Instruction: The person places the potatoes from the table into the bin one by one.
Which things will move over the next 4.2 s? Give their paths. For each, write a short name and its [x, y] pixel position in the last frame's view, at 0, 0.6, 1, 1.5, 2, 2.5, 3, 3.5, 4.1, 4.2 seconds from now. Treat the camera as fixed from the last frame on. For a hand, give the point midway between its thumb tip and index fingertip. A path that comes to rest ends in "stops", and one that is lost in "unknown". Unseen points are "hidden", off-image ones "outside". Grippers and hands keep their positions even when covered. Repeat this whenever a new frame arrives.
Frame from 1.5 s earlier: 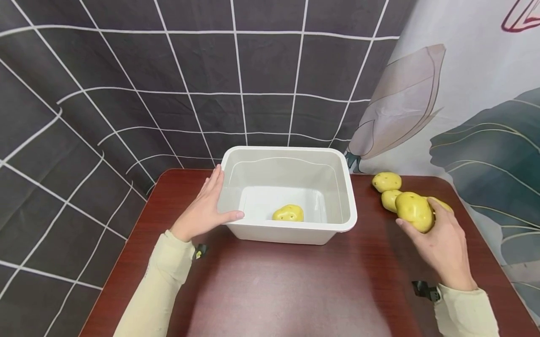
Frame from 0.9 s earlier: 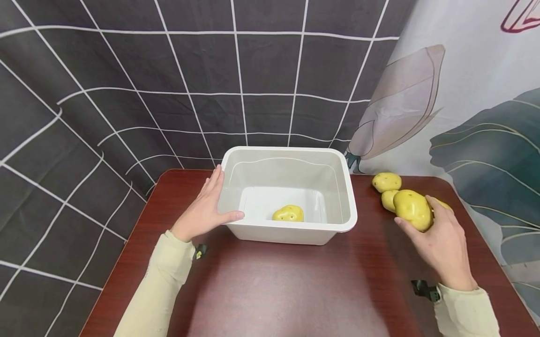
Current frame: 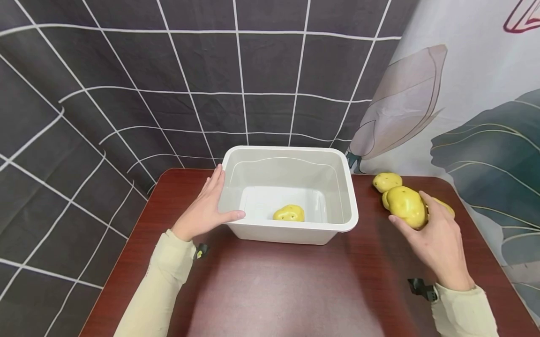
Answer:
yellow potato: [407, 206] [403, 204] [403, 203] [399, 200] [394, 199] [389, 197] [381, 194] [373, 193] [363, 192] [361, 192]
right hand: [413, 205] [410, 202] [410, 200] [405, 200] [399, 198] [394, 197] [387, 194] [378, 195] [367, 194] [365, 194]

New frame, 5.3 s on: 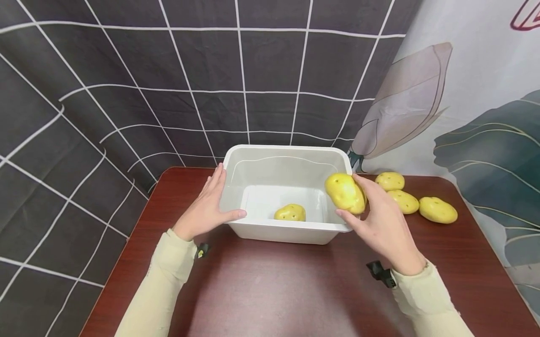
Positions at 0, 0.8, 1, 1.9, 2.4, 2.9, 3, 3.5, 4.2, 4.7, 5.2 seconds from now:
yellow potato: [345, 193] [335, 194] [333, 194] [326, 196] [323, 198] [322, 204] stops
right hand: [351, 194] [340, 195] [338, 196] [330, 198] [326, 200] [328, 198] [329, 198] [335, 195] [354, 193] [371, 192] [384, 193]

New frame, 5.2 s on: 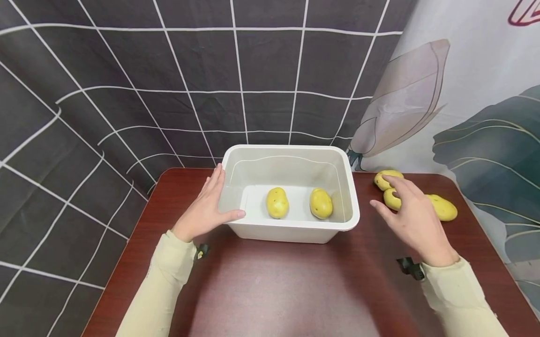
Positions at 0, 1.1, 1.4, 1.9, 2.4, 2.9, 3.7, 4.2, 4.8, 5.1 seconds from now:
right hand: [383, 191] [405, 195] [409, 195] [415, 196] [422, 196] [428, 197] [435, 201] [439, 203] stops

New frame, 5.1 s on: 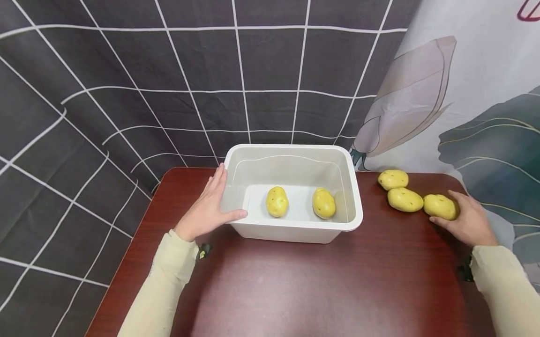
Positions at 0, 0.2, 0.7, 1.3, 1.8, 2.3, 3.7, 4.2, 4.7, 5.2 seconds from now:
right hand: [447, 203] [447, 205] [450, 207] [450, 208] [452, 207] [455, 209] [462, 207] [459, 204] [459, 201] [455, 198]

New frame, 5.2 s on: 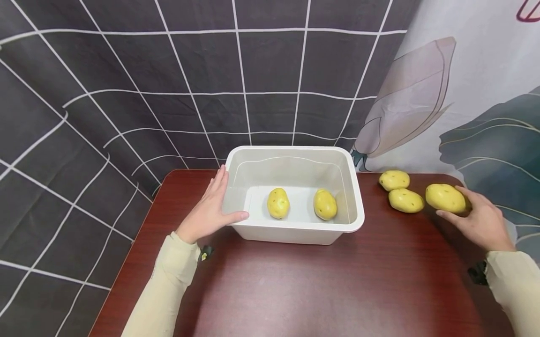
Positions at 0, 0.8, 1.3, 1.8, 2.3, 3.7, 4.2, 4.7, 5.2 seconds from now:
yellow potato: [445, 198] [440, 194] [436, 192] [431, 191] [423, 189] [408, 189] [401, 187] [397, 187] [392, 187]
right hand: [456, 198] [450, 195] [445, 194] [440, 192] [432, 192] [416, 193] [409, 192] [404, 192] [399, 192]

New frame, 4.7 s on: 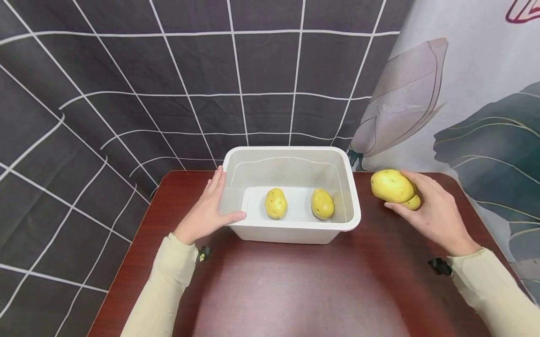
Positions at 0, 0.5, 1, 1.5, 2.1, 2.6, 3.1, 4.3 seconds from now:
yellow potato: [392, 185] [387, 186] [380, 187] [376, 189] [367, 189] [361, 191] [353, 192] [333, 196]
right hand: [399, 190] [395, 191] [387, 192] [381, 193] [373, 194] [367, 195] [360, 197] [340, 198]

